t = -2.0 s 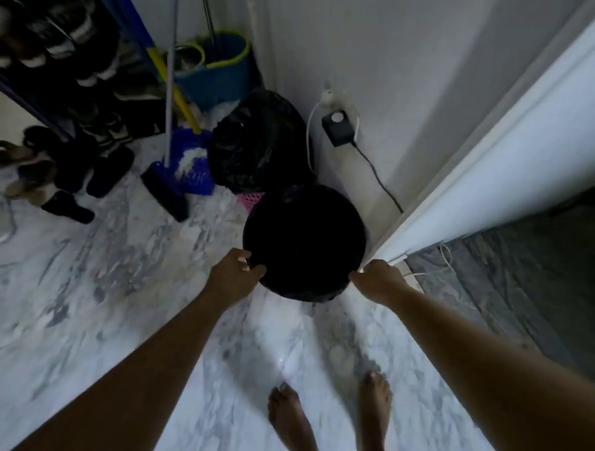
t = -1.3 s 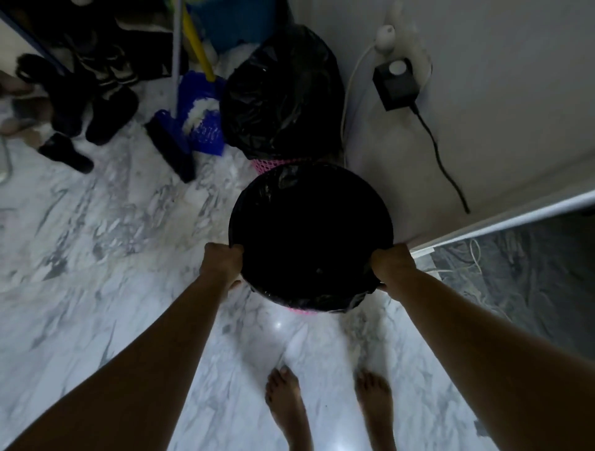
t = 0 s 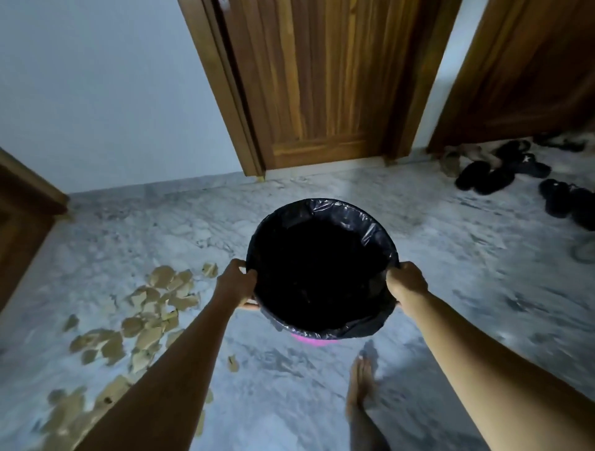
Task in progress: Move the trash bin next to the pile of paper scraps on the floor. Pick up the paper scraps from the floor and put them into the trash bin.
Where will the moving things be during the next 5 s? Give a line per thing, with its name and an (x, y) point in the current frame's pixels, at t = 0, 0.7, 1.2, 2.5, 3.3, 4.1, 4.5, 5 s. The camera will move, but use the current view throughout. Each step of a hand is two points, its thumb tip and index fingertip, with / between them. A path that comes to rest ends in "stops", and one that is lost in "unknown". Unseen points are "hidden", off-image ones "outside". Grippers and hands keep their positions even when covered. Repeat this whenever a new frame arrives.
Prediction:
pink trash bin with black liner: (322, 271) (307, 239) (306, 239) (330, 248) stops
bunch of brown cardboard scraps: hidden hidden hidden outside outside (134, 437) outside outside
bunch of brown cardboard scraps: hidden hidden hidden hidden (219, 369) (209, 385) (192, 399) (196, 399)
left hand: (251, 274)/(251, 268) (274, 246)/(271, 247) (278, 246)/(266, 245) outside (192, 427)/(172, 411) (187, 418)/(180, 411) (170, 445)/(161, 441) (173, 441)/(167, 436)
right hand: (392, 265)/(389, 280) (340, 243)/(343, 244) (322, 244)/(332, 233) outside/(90, 441) (222, 378)/(212, 371) (204, 393)/(204, 390) (198, 402)/(187, 391) (197, 405)/(193, 392)

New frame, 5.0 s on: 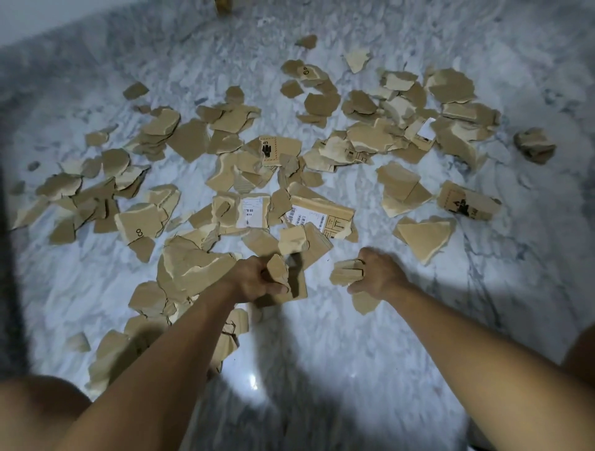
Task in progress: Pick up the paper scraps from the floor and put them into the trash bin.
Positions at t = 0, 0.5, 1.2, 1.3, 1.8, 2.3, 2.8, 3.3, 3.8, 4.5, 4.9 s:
bunch of brown cardboard scraps: (284, 278) (311, 263) (263, 315) (271, 299) (370, 224) (394, 227) (469, 245) (549, 249) outside outside outside
bunch of brown cardboard scraps: (353, 282) (352, 279) (338, 281) (341, 281) (412, 247) (415, 267) (411, 279) (412, 281) (437, 271) (455, 203) (465, 211)
left hand: (287, 293)/(284, 274) (290, 294)/(283, 262) (254, 326)/(259, 294) (263, 312)/(263, 281) (306, 261)/(289, 227) (305, 261)/(294, 229) (325, 276)/(314, 256) (344, 276)/(333, 248) (361, 270)/(360, 235) (398, 209)/(415, 189) (407, 195)/(418, 177)
right hand: (348, 291)/(360, 268) (347, 277)/(354, 265) (336, 282)/(340, 279) (341, 280)/(347, 278) (409, 252)/(412, 238) (405, 265)/(427, 242) (405, 276)/(417, 252) (405, 276)/(418, 257) (433, 271)/(435, 248) (455, 205)/(462, 194) (465, 212)/(476, 197)

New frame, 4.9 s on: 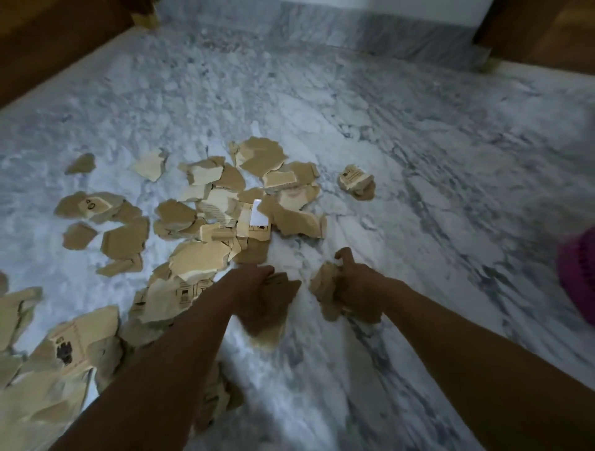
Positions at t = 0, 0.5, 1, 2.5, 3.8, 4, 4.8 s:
bunch of brown cardboard scraps: (272, 303) (264, 308) (277, 287) outside hidden hidden hidden
bunch of brown cardboard scraps: (335, 292) (297, 237) (352, 262) outside hidden hidden hidden
bunch of brown cardboard scraps: (290, 176) (290, 176) (290, 176) (290, 176) (290, 176) (300, 176) (270, 169)
bunch of printed cardboard scraps: (356, 182) (356, 182) (356, 182) (356, 182) (356, 180) (351, 185) (321, 198)
left hand: (268, 315)/(272, 280) (263, 313)/(260, 272) (282, 289)/(275, 258) outside (301, 183)/(295, 164) (295, 185)/(293, 162) (280, 167)/(270, 167)
right hand: (334, 296)/(337, 269) (294, 230)/(303, 223) (341, 259)/(342, 257) outside (355, 165)/(381, 162) (348, 178)/(378, 169) (329, 187)/(330, 174)

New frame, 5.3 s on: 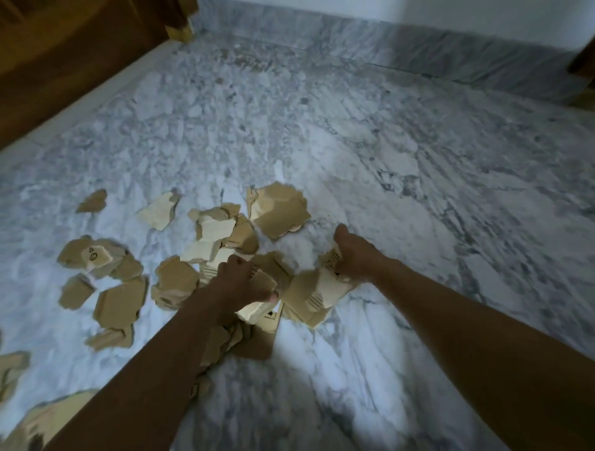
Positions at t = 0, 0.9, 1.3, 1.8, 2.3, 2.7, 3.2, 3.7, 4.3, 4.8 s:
bunch of brown cardboard scraps: (263, 288) (267, 280) (216, 281) (254, 275) (275, 275) (273, 266) (285, 239) (289, 239) (294, 233) (218, 247)
bunch of printed cardboard scraps: (331, 274) (373, 283) (281, 291) (340, 282) (332, 287) (340, 272) (348, 273) (349, 275) (347, 275) (312, 265)
left hand: (280, 300)/(257, 274) (269, 288)/(262, 251) (227, 293)/(213, 270) (257, 294)/(260, 272) (278, 299)/(276, 254) (281, 276)/(274, 238) (298, 255)/(290, 220) (289, 249)/(283, 241) (295, 238)/(287, 223) (222, 256)/(215, 241)
right hand: (332, 265)/(338, 231) (386, 296)/(382, 286) (284, 313)/(282, 280) (345, 302)/(340, 287) (339, 302)/(346, 273) (342, 281)/(344, 258) (355, 285)/(361, 256) (354, 286)/(359, 258) (357, 284)/(362, 261) (319, 269)/(326, 245)

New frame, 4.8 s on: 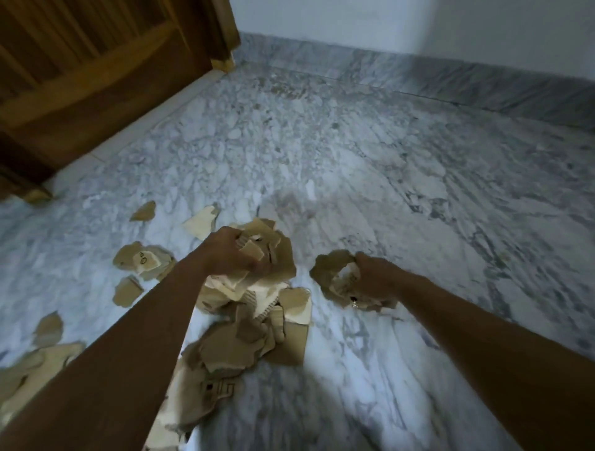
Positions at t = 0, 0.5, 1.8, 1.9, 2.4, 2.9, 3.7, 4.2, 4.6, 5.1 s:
bunch of brown cardboard scraps: (258, 258) (245, 323) (309, 227) (372, 194) hidden hidden hidden outside outside hidden
bunch of printed cardboard scraps: (342, 279) (289, 298) (376, 223) (442, 189) hidden hidden hidden hidden hidden hidden
left hand: (260, 266)/(254, 252) (248, 348)/(248, 320) (328, 216)/(327, 209) (387, 176)/(388, 178) unknown
right hand: (348, 283)/(354, 260) (301, 308)/(303, 277) (375, 237)/(373, 233) (433, 200)/(429, 204) unknown

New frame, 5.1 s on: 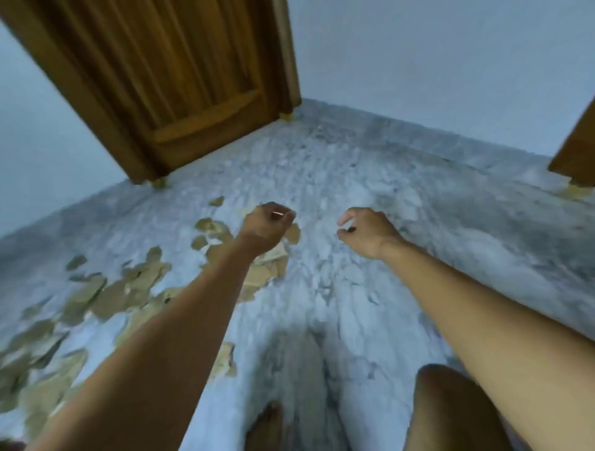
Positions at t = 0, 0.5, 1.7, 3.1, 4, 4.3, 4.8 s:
bunch of brown cardboard scraps: hidden hidden outside (37, 446) outside outside outside
left hand: (295, 212)/(291, 215) (14, 390)/(22, 389) outside outside outside outside outside
right hand: (335, 232)/(338, 230) (95, 366)/(106, 354) outside (4, 450)/(44, 414) outside outside/(83, 431) outside

